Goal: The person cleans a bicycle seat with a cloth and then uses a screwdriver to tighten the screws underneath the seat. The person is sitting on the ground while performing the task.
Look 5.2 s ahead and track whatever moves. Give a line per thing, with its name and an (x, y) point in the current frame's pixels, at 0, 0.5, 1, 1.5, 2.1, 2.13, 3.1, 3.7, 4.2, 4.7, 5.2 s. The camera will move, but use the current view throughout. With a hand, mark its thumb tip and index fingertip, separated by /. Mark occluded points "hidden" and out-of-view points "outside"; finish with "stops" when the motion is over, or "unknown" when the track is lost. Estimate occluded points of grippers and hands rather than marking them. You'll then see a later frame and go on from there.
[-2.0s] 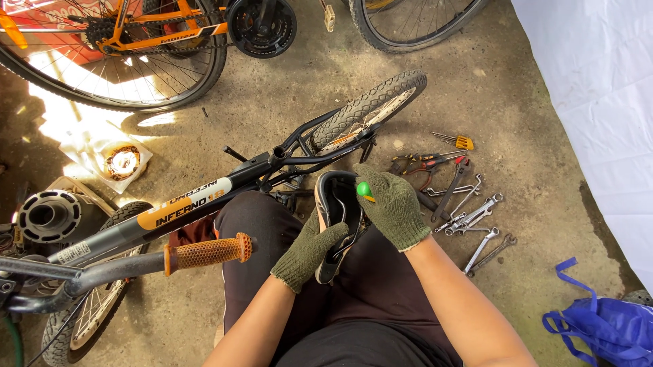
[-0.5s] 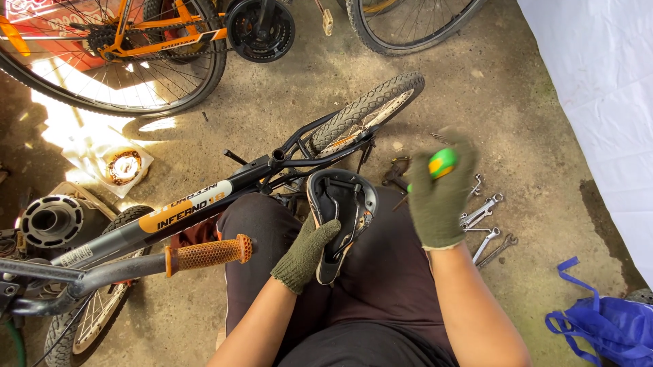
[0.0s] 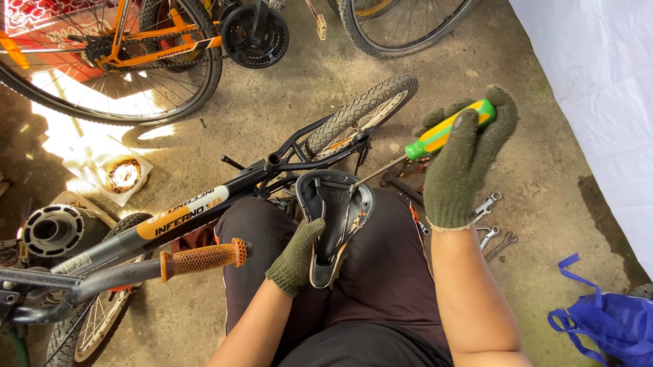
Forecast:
green and yellow screwdriver: (425, 145) (414, 136) (413, 136) (412, 136) (410, 137) (410, 137) (407, 151) (355, 179) (345, 185) (343, 188) (349, 182)
left hand: (324, 224)/(325, 207) (323, 226)/(328, 207) (326, 230)/(340, 216) (326, 225)/(333, 211) (329, 227)/(332, 211) (330, 227)/(332, 210) (326, 226)/(335, 213) (331, 221)/(331, 209) (343, 236)/(345, 217) (341, 234)/(347, 210) (341, 231)/(334, 201)
right hand: (469, 118)/(488, 91) (458, 98)/(479, 82) (451, 99)/(473, 84) (438, 103)/(457, 83) (449, 97)/(470, 81) (443, 100)/(465, 83) (441, 121)/(472, 105) (351, 195)/(351, 168) (342, 189)/(349, 163) (341, 195)/(353, 156) (349, 198)/(348, 155)

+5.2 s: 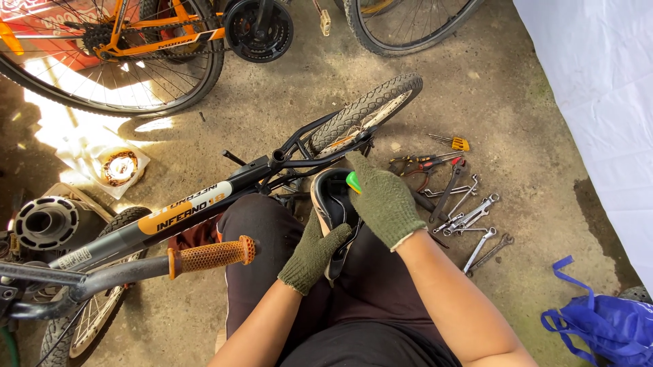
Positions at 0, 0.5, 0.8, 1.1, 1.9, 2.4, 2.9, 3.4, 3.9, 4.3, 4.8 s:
black bicycle seat: (336, 216) (334, 214) (329, 207) (326, 206) (326, 208) (328, 209) (339, 215) (337, 214) (337, 213) (340, 214) (344, 217)
green and yellow screwdriver: (353, 182) (343, 189) (367, 174) (352, 185) (336, 182) (337, 186) (376, 164) (366, 171) (368, 176) stops
left hand: (346, 232)/(338, 202) (342, 226)/(336, 203) (330, 235)/(331, 204) (321, 220)/(322, 194) (323, 210)/(325, 195) (340, 226)/(341, 207) (332, 216)/(331, 207) (326, 214)/(346, 203) (321, 211)/(338, 205) (332, 221)/(337, 198) (341, 223)/(348, 206)
right hand: (353, 199)/(353, 155) (343, 202)/(335, 167) (351, 179)/(357, 151) (347, 194)/(341, 165) (333, 196)/(336, 155) (337, 195)/(340, 154) (359, 174)/(370, 136) (355, 175)/(356, 145) (357, 178)/(359, 149) (356, 178)/(361, 160) (359, 182)/(364, 159)

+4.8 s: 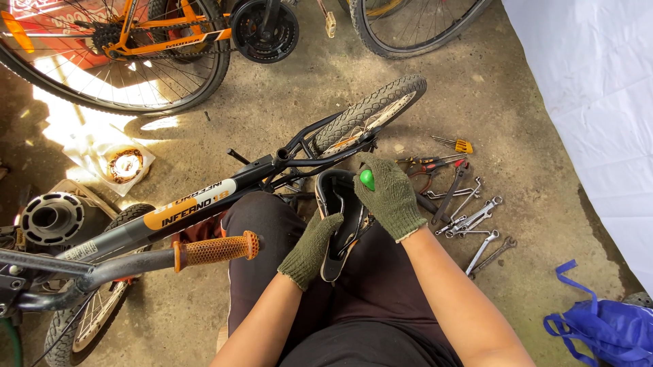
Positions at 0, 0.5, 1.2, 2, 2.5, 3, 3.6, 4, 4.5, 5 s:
black bicycle seat: (344, 216) (343, 218) (344, 217) (347, 216) (350, 223) (356, 231) (361, 233) stops
green and yellow screwdriver: (367, 180) (372, 179) (373, 187) (383, 189) (386, 197) (386, 210) (391, 214) stops
left hand: (341, 222)/(347, 206) (332, 219)/(342, 205) (335, 219)/(345, 204) (344, 224)/(347, 202) (367, 221)/(354, 201) (343, 227)/(358, 220) (364, 248)/(360, 216) (366, 249)/(361, 216) (365, 244)/(359, 215) (363, 240)/(359, 217)
right hand: (359, 182)/(364, 159) (363, 172)/(358, 155) (359, 184)/(366, 164) (354, 188)/(382, 165) (362, 186)/(388, 178) (375, 203)/(384, 190) (382, 207)/(393, 188) (381, 209)/(390, 189) (388, 211)/(388, 189) (384, 215)/(390, 189)

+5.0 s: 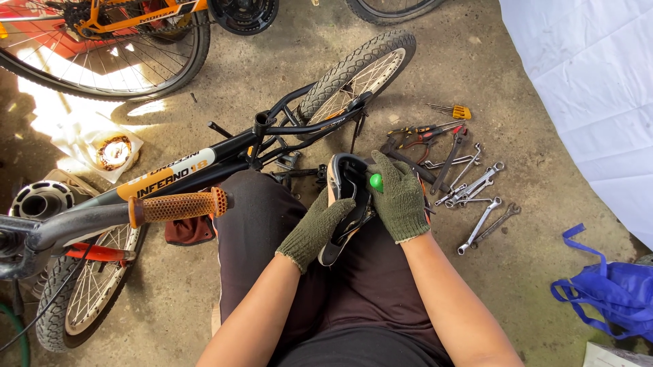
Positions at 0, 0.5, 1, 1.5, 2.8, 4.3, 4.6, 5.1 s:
green and yellow screwdriver: (375, 182) (374, 183) (388, 179) (464, 154) (412, 156) (406, 159) stops
left hand: (348, 206)/(347, 186) (343, 204)/(349, 192) (359, 194)/(346, 182) (363, 206)/(369, 195) (356, 192)/(350, 186) (355, 192)/(349, 187) (354, 194)/(347, 186) (356, 192)/(351, 192)
right hand: (374, 183)/(377, 155) (377, 175)/(385, 151) (375, 171)/(385, 153) (485, 129)/(533, 99) (426, 144)/(464, 126) (411, 147)/(454, 130) (408, 145)/(448, 129) (400, 150)/(445, 132)

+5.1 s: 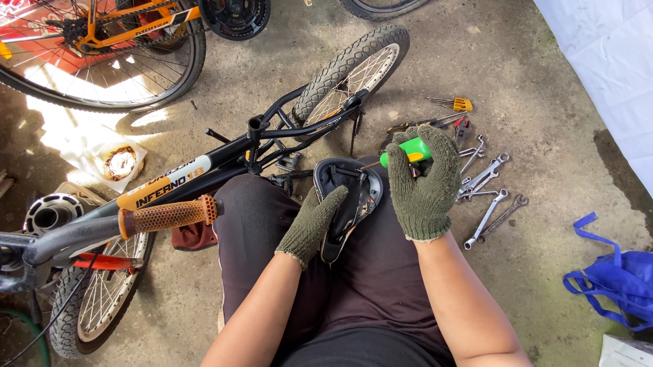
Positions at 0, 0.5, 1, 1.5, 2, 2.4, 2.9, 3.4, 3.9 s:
green and yellow screwdriver: (395, 157) (422, 167) (431, 167) (429, 167) (427, 163) (427, 161) (426, 158) (433, 155) (429, 151)
left hand: (350, 190)/(346, 190) (347, 189)/(339, 181) (352, 192)/(343, 184) (362, 186)/(342, 178) (354, 190)/(341, 179) (350, 191)/(344, 186) (362, 190)/(341, 178) (356, 185)/(343, 187) (359, 187)/(341, 181)
right hand: (390, 146)/(433, 125) (453, 151)/(489, 149) (478, 158)/(507, 156) (472, 155)/(500, 155) (472, 152)/(503, 150) (469, 145)/(503, 145) (468, 137)/(509, 134) (468, 150)/(512, 128) (443, 135)/(500, 118)

